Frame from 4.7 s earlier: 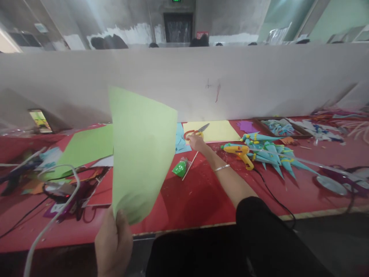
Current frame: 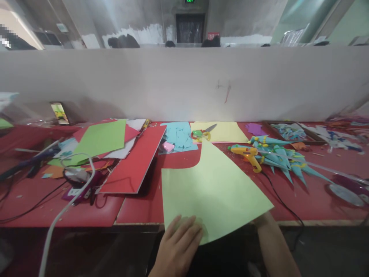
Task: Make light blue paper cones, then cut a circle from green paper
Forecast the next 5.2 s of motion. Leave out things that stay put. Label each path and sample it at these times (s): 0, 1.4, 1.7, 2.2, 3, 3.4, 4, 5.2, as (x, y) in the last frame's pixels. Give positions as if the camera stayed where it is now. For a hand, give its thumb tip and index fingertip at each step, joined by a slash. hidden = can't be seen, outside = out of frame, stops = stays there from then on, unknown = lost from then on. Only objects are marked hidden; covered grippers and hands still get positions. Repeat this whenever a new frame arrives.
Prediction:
light green paper sheet: (210, 194) (197, 185) stops
white marker with blue end: hidden (168, 151) (219, 174) (214, 207) (212, 208) (222, 216) (256, 182) (178, 166)
left hand: (197, 242)/(205, 232) (183, 215)/(193, 209) (183, 204)/(185, 190) (193, 217)/(191, 220) (197, 218)/(192, 217) (210, 234)/(200, 230) (170, 204)/(169, 207) (166, 192)/(166, 190)
right hand: (241, 173)/(231, 162) (173, 157)/(175, 156) (199, 184)/(201, 182) (191, 206)/(186, 220) (192, 210)/(189, 211) (204, 222)/(201, 223) (234, 172)/(233, 173) (174, 167)/(175, 172)

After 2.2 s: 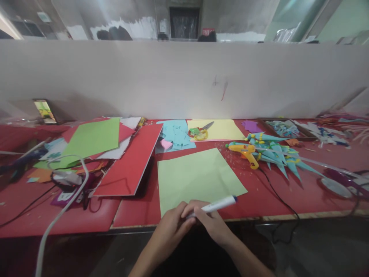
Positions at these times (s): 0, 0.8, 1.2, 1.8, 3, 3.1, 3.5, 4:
white marker with blue end: (214, 206) (213, 207) (224, 216) (257, 180) (176, 165) (177, 163) (191, 153) (204, 155)
left hand: (194, 217)/(191, 220) (198, 218)/(193, 217) (212, 234)/(202, 230) (169, 204)/(169, 208) (165, 192)/(164, 190) stops
right hand: (192, 206)/(187, 221) (193, 210)/(190, 212) (206, 223)/(203, 223) (235, 170)/(234, 171) (173, 166)/(174, 171) (174, 162)/(175, 167) (188, 151)/(188, 157) (198, 155)/(194, 153)

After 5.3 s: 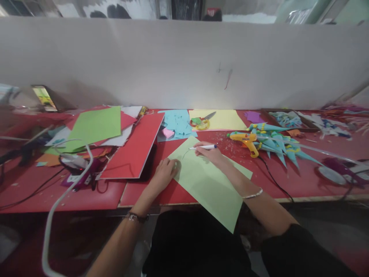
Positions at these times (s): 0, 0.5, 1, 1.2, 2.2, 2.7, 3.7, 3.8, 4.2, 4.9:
light green paper sheet: (209, 178) (208, 180) (208, 180) (208, 180) (208, 180) (208, 180) (208, 180) (208, 179) (206, 181) (206, 190)
white marker with blue end: (204, 147) (196, 153) (193, 160) (195, 164) (199, 165) (197, 163) (195, 154) (196, 151) (209, 155) (233, 165)
left hand: (176, 169)/(178, 163) (175, 170)/(172, 165) (175, 170)/(172, 165) (174, 169)/(172, 164) (174, 169)/(172, 165) (173, 169)/(172, 164) (192, 215)/(195, 199) (204, 221)/(210, 207) (202, 202)/(201, 204) (177, 184)/(175, 183)
right hand: (197, 146)/(195, 148) (193, 150)/(194, 155) (189, 159)/(192, 163) (191, 160)/(193, 166) (192, 161)/(194, 172) (191, 158)/(192, 168) (192, 149)/(187, 154) (193, 147)/(188, 150) (202, 155)/(196, 155) (227, 168)/(223, 159)

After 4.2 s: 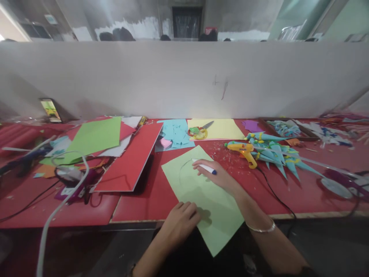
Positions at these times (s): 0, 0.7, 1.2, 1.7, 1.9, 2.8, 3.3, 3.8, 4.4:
light green paper sheet: (203, 195) (203, 205) (204, 187) (214, 191) (210, 190) (191, 181) (190, 181) (201, 182) (200, 184)
white marker with blue end: (205, 167) (232, 177) (221, 184) (224, 156) (234, 153) (225, 186) (227, 190) (225, 207) (223, 188)
left hand: (199, 218)/(197, 220) (174, 197)/(172, 196) (159, 187)/(164, 180) (190, 205)/(190, 191) (187, 200)/(186, 186) (191, 220)/(192, 195) (177, 204)/(182, 196) (179, 198)/(174, 185) (180, 194)/(176, 176)
right hand: (198, 167)/(193, 167) (225, 180)/(221, 170) (215, 188)/(216, 177) (220, 154)/(217, 153) (232, 150)/(227, 149) (223, 182)/(218, 180) (220, 198)/(221, 191) (215, 211)/(220, 203) (217, 185)/(209, 187)

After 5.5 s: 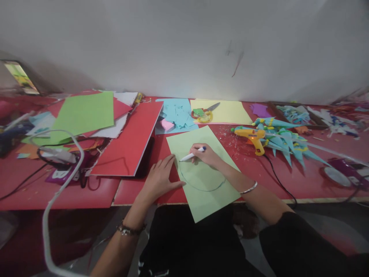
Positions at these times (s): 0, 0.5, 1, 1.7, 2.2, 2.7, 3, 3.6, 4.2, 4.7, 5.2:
white marker with blue end: (193, 155) (206, 142) (195, 163) (196, 142) (207, 140) (195, 144) (193, 147) (199, 166) (193, 156) (202, 136) (221, 140)
left hand: (183, 182)/(177, 157) (184, 182)/(176, 156) (183, 182)/(177, 157) (183, 182)/(177, 158) (183, 182)/(178, 159) (178, 173)/(177, 161) (177, 173)/(178, 160) stops
right hand: (190, 150)/(190, 156) (205, 138)/(204, 143) (192, 158)/(193, 165) (194, 139)/(195, 144) (206, 136)/(207, 141) (193, 141)/(193, 146) (193, 144)/(192, 149) (197, 162)/(199, 169) (191, 151)/(192, 158) (202, 133)/(202, 137) (220, 137)/(219, 141)

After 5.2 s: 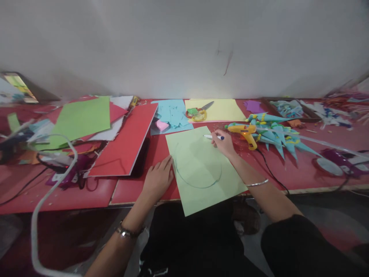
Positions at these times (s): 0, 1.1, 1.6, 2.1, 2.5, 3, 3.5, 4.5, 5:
light green paper sheet: (200, 168) (200, 168) (200, 168) (200, 168) (200, 167) (194, 168) (196, 163) (195, 159) (195, 159)
white marker with blue end: (214, 137) (234, 159) (239, 183) (229, 203) (237, 170) (215, 163) (187, 144) (182, 153) (190, 166)
left hand: (169, 171)/(173, 159) (181, 172)/(173, 158) (182, 172)/(173, 158) (181, 172)/(174, 158) (179, 167)/(174, 155) (161, 165)/(168, 157) (169, 178)/(164, 165) (164, 166)/(165, 157) (163, 166)/(164, 157)
right hand: (212, 134)/(212, 138) (232, 158)/(232, 163) (237, 182)/(235, 185) (227, 199)/(225, 204) (233, 172)/(228, 167) (212, 163)/(208, 160) (184, 142)/(186, 146) (180, 150)/(179, 156) (188, 164)/(189, 170)

